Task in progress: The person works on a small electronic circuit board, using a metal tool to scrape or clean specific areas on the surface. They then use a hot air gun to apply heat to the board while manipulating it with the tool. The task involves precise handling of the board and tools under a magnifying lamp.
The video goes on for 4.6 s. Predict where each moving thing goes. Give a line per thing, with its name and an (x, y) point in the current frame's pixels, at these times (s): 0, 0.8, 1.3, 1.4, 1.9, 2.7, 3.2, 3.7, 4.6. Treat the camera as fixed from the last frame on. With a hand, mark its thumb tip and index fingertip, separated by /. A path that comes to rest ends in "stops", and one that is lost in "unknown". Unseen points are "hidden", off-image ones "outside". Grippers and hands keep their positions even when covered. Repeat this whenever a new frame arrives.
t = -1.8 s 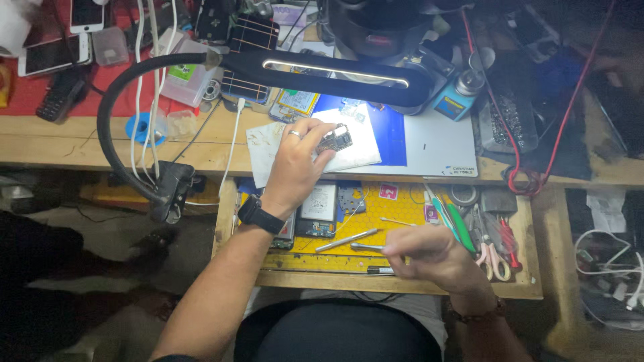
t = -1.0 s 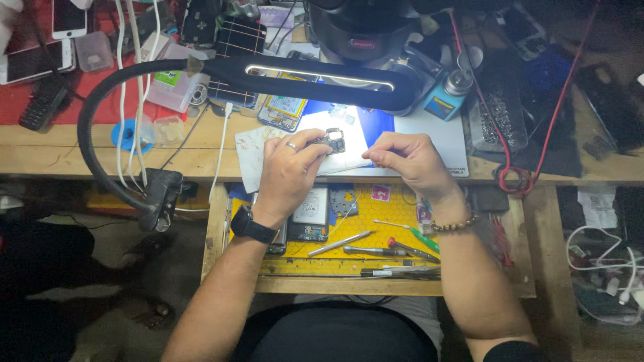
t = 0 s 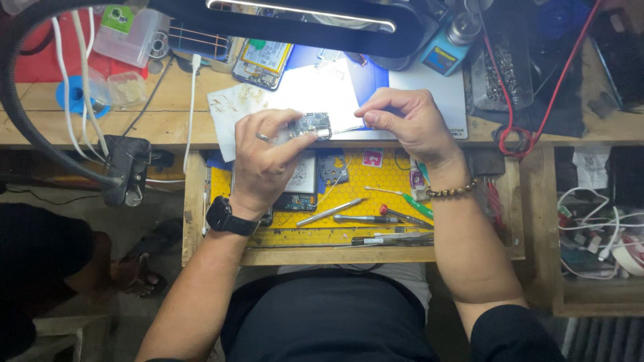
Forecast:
small phone circuit board: (309, 126) (309, 123) (308, 119) (314, 117) (302, 96) (304, 86) stops
gray metal scraping knife with dark tip: (365, 219) (365, 219) (367, 211) (387, 205) (378, 80) (346, 106) (340, 109) stops
left hand: (301, 151)/(313, 138) (298, 143)/(310, 137) (295, 141)/(311, 127) (296, 130)/(305, 115) (290, 98)/(292, 87) (304, 103)/(298, 90) (309, 99)/(299, 90) stops
right hand: (367, 116)/(361, 114) (436, 217)/(435, 211) (379, 219)/(380, 208) (392, 214)/(395, 201) (359, 83)/(357, 78) (330, 109)/(338, 99) (325, 110)/(331, 103) stops

